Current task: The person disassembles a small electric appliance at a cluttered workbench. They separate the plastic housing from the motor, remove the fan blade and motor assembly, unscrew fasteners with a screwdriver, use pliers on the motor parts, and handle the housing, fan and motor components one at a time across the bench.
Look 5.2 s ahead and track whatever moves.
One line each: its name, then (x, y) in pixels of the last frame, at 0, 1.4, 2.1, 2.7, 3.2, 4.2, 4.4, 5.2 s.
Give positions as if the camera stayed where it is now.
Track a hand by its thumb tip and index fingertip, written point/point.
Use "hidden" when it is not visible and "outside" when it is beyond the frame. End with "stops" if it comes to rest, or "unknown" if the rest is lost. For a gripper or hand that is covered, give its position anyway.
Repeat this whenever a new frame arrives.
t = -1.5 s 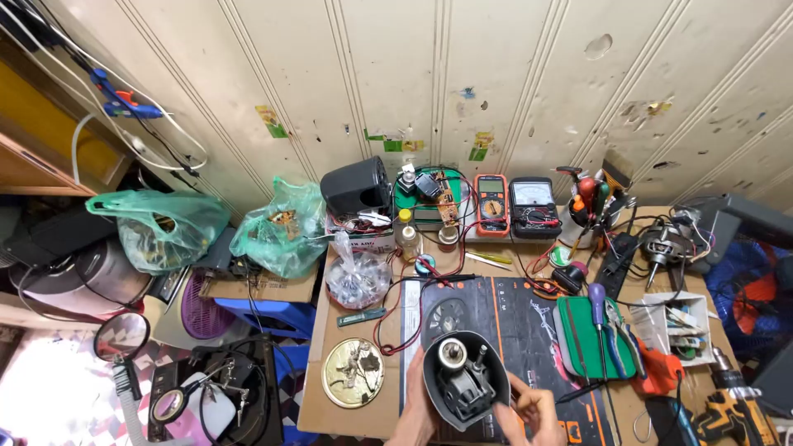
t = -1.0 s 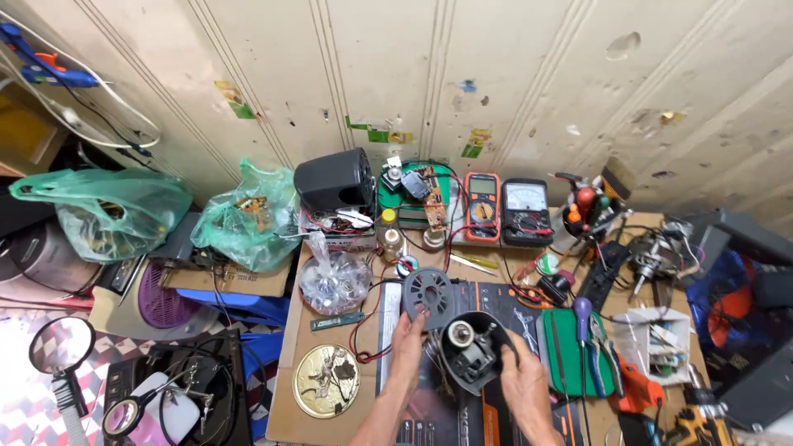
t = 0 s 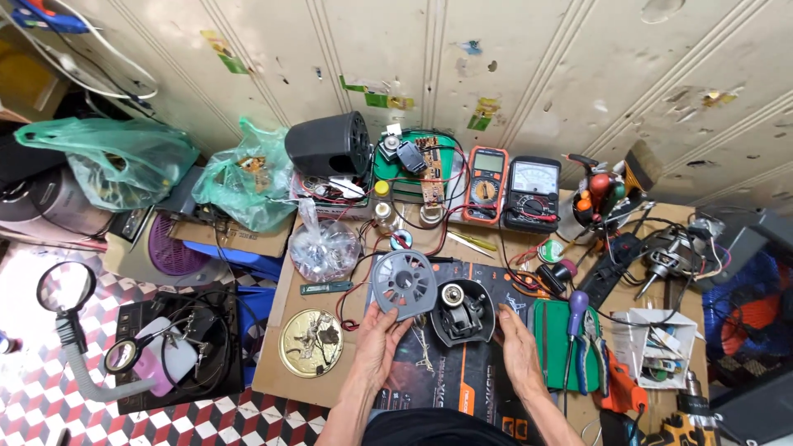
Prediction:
gray plastic motor housing: (463, 313) (475, 310) (470, 310) (466, 310) (468, 314) (463, 317) (467, 316) (485, 315)
gray vented round cover: (404, 284) (398, 306) stops
small metal motor with shaft: (458, 308) (473, 303) (466, 294) (461, 298) (467, 309) (460, 315) (464, 315) (475, 310)
left hand: (394, 310)/(393, 293) (463, 326)/(434, 270) unknown
right hand: (505, 313)/(500, 307) (516, 317)/(517, 304) (461, 297)/(469, 285) (452, 308)/(467, 284) (535, 298)/(537, 285) (490, 312)/(489, 303) (500, 315)/(493, 303) (505, 315)/(510, 305)

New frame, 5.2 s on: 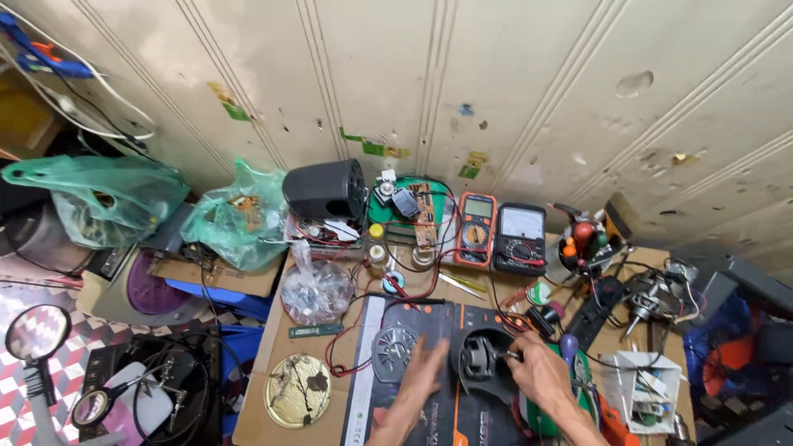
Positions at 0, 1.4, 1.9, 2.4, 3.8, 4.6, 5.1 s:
gray plastic motor housing: (486, 362) (468, 355) stops
small metal motor with shaft: (478, 358) (475, 337) (447, 316) (423, 298) (450, 327) (450, 326) (444, 328)
black cylindrical housing: (321, 191) (321, 191) (315, 195) (311, 172) (376, 311) (390, 323) (385, 326)
black vented round cover: (356, 191) (356, 191) (351, 193) (331, 167) (395, 307) (403, 318) (395, 322)
left hand: (455, 365)/(431, 338) (424, 337)/(394, 328) (327, 214)/(311, 160) (286, 169)/(293, 132) (384, 306)/(372, 275) (393, 314)/(376, 289) (379, 308)/(373, 291)
right hand: (509, 363)/(513, 353) (530, 358)/(530, 363) unknown

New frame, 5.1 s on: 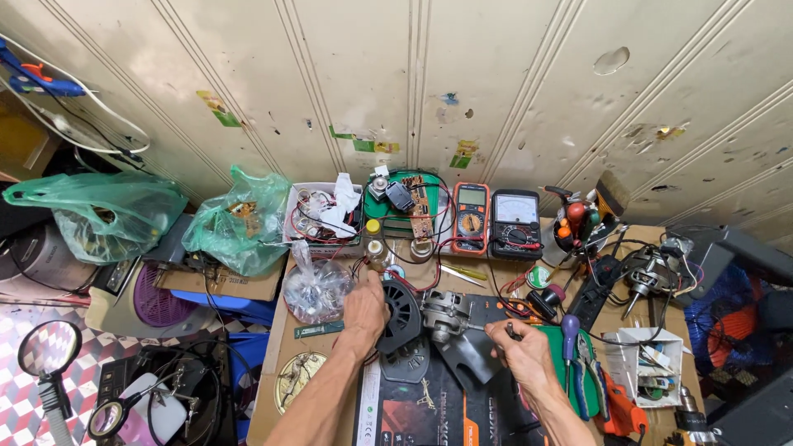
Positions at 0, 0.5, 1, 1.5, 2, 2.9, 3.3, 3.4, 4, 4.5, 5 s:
small metal motor with shaft: (445, 315) (457, 305) (459, 308) (464, 309) (471, 312) (456, 307) (493, 378) (493, 394) (460, 358) (410, 323) (404, 322)
black cylindrical housing: (387, 317) (388, 320) (398, 324) (407, 319) (414, 316) (422, 338) stops
black vented round cover: (398, 315) (396, 315) (405, 315) (411, 309) (418, 308) (358, 306) (386, 311) (408, 304) (425, 289) (385, 285) (381, 283)
left hand: (380, 301)/(374, 285) (383, 310)/(369, 282) (398, 311)/(380, 294) (398, 309)/(402, 311) (400, 309)/(403, 313) (330, 321)/(347, 311) (360, 324)/(371, 315) (382, 315)/(391, 309) (403, 292)/(406, 295) (359, 299)/(374, 293) (367, 300)/(379, 301)
right hand: (491, 329)/(489, 337) (501, 322)/(498, 330) (503, 324)/(501, 332) (502, 328)/(500, 335) (507, 334)/(505, 338) (516, 326)/(512, 330) (546, 382)/(547, 388) (544, 398)/(547, 404) (490, 370)/(488, 379) (422, 297)/(429, 306) (408, 299)/(413, 300)

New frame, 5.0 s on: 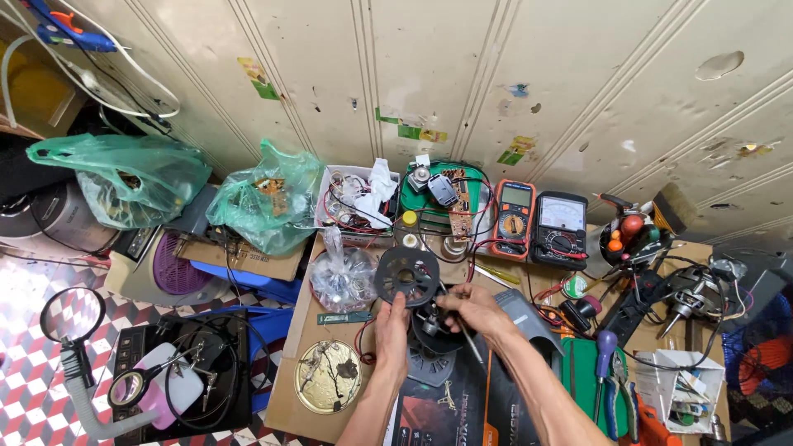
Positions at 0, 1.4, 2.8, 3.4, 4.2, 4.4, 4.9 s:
small metal motor with shaft: (436, 322) (443, 298) (449, 300) (443, 299) (423, 266) (376, 172) hidden
black cylindrical housing: (436, 328) (436, 328) (455, 309) (446, 315) (429, 298) (383, 208) (365, 170)
black vented round cover: (408, 275) (411, 263) (448, 276) (443, 291) (427, 260) (378, 172) (364, 139)
left hand: (399, 295)/(410, 297) (405, 283)/(409, 285) (436, 293)/(432, 302) (443, 312)/(412, 316) (441, 310)/(408, 252) (395, 222)/(360, 169) (395, 172)/(369, 131)
right hand: (443, 299)/(446, 299) (437, 304)/(446, 278) (495, 294)/(481, 297) (476, 302)/(472, 299) (449, 297)/(448, 274) (404, 210)/(397, 195) (411, 216)/(420, 198)

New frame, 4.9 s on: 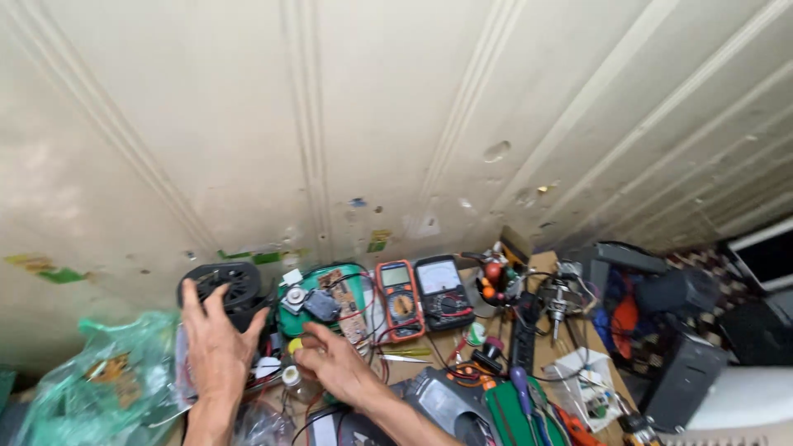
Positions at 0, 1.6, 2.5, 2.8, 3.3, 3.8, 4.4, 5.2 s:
fan motor with gray support arm: (582, 282) (581, 286) (726, 264) (723, 337) outside outside outside outside
left hand: (265, 314)/(218, 284) (557, 358)/(550, 359) (584, 359)/(559, 320) (582, 404)/(566, 376) outside outside outside outside
right hand: (300, 353)/(305, 323) (578, 277)/(591, 281) (722, 255)/(777, 240) (752, 333)/outside outside outside outside outside

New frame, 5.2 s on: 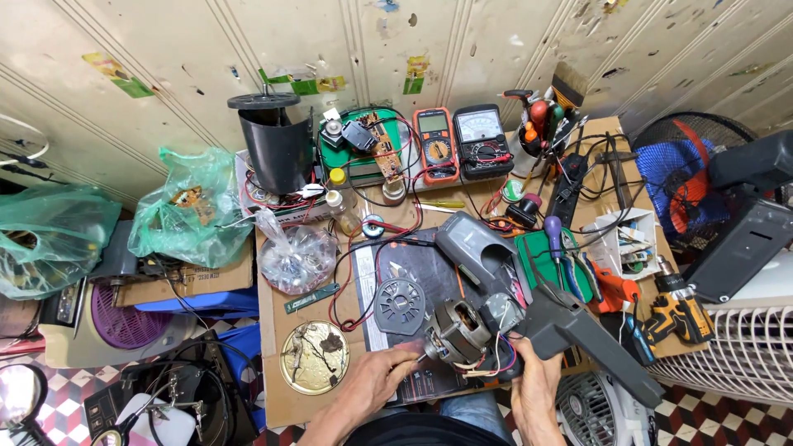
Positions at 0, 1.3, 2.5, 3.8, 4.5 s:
fan motor with gray support arm: (498, 330) (529, 365) (517, 356) (513, 337) (478, 335)
left hand: (414, 366)/(418, 354) (449, 421)/(429, 410) (439, 390)/(433, 381) (424, 375)/(423, 358) (481, 387)/(462, 287)
right hand: (518, 339)/(535, 326) (561, 359)/(545, 342) (541, 365)/(560, 344) (533, 345)/(521, 335) (484, 314)/(469, 345)

